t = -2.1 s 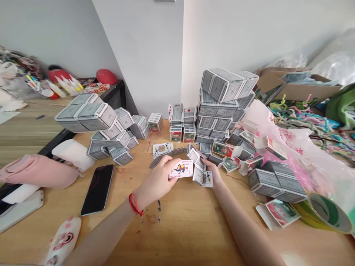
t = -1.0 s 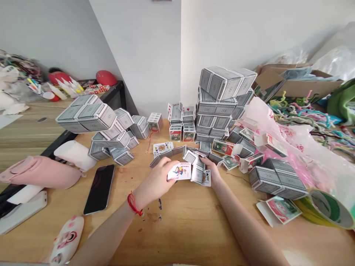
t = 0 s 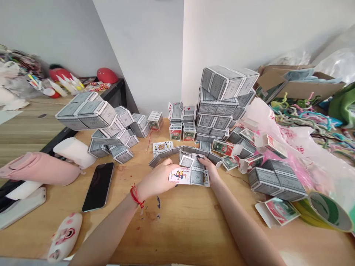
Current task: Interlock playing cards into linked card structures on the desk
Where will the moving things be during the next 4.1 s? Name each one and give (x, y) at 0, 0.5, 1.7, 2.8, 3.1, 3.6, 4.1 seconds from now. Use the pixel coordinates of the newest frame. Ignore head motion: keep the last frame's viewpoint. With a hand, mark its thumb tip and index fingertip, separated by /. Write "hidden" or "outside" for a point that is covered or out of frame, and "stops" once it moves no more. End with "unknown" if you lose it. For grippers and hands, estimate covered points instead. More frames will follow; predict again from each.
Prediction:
left hand: (174, 182)/(182, 172) (176, 183)/(181, 176) (183, 170)/(184, 168) (185, 172)/(188, 168) stops

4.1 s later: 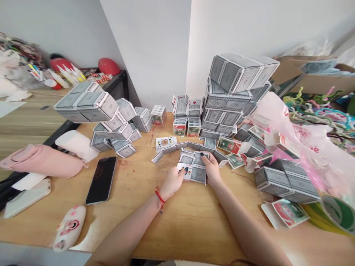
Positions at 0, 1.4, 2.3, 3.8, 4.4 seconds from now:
joker playing card: (185, 171) (183, 155) (182, 167) (181, 173) (179, 174)
interlocked gray playing card panel: (196, 167) (196, 155) (196, 170) stops
left hand: (189, 170)/(191, 168) (183, 164)/(185, 159) (179, 171)/(176, 150) (186, 166)/(177, 174) (182, 167)/(178, 174)
right hand: (202, 155)/(202, 154) (198, 160)/(197, 155) (202, 160)/(201, 155) (198, 162)/(195, 164) (200, 159)/(200, 162)

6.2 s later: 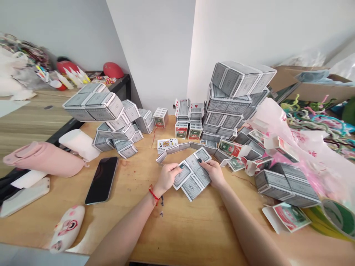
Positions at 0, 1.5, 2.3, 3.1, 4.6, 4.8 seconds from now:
joker playing card: (181, 174) (180, 170) (179, 169) (176, 164) (178, 167) (178, 167)
left hand: (183, 168)/(176, 176) (181, 165)/(181, 171) (181, 163)/(180, 170) (178, 162)/(179, 163) (180, 164)/(180, 167) (180, 165)/(179, 171)
right hand: (199, 162)/(198, 165) (199, 161)/(198, 166) (198, 162)/(197, 171) (203, 169)/(198, 166) (200, 169)/(195, 170) (200, 170)/(194, 168)

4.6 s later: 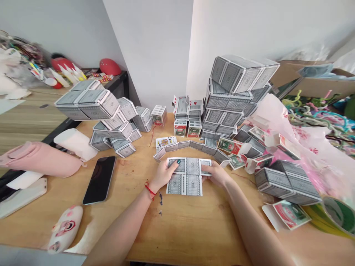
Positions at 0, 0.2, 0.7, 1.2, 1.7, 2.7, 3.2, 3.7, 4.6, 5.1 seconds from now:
right hand: (199, 168)/(194, 168) (199, 169)/(194, 167) (199, 169)/(196, 171) (199, 168)/(194, 169) (197, 168)/(193, 169) (198, 164)/(193, 164) (198, 164)/(193, 165) (197, 164)/(194, 166) (199, 161)/(194, 161) (197, 161)/(194, 162)

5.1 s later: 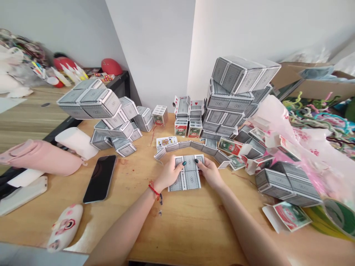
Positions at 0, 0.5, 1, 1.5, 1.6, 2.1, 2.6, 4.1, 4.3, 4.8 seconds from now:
left hand: (184, 163)/(180, 165) (181, 164)/(179, 171) (185, 170)/(184, 173) (184, 166)/(182, 171) (183, 165)/(180, 171) (181, 166)/(178, 172) (183, 167)/(179, 174) (187, 168)/(188, 168) (184, 166)/(185, 163) (184, 166)/(187, 167)
right hand: (197, 161)/(194, 162) (196, 161)/(198, 160) (199, 160)/(201, 160) (198, 160)/(198, 160) (200, 159)/(198, 160) (200, 159)/(199, 162) (200, 160)/(200, 164) (201, 159)/(196, 162) (203, 160)/(202, 152) (197, 164)/(194, 169)

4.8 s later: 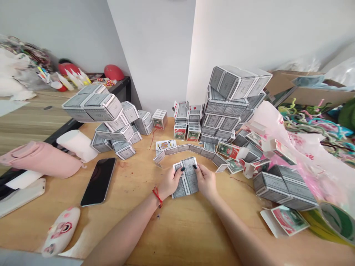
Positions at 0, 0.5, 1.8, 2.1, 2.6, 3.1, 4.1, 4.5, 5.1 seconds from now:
interlocked gray playing card panel: (185, 178) (186, 175) (185, 180) (186, 182) (186, 183) (188, 183) (181, 171) (186, 172) (180, 169)
left hand: (183, 169)/(186, 170) (183, 170)/(187, 170) (188, 171)/(185, 161) (182, 165)/(184, 162) (181, 164)/(182, 161) (190, 177)/(186, 159) (171, 158)/(173, 151) (175, 160)/(179, 152) (163, 156)/(175, 155)
right hand: (195, 167)/(192, 172) (197, 164)/(197, 172) (191, 168)/(184, 175) (192, 170)/(186, 175) (188, 171)/(185, 177) (188, 169)/(192, 180) (193, 177)/(193, 153) (197, 164)/(191, 162) (193, 171)/(190, 163)

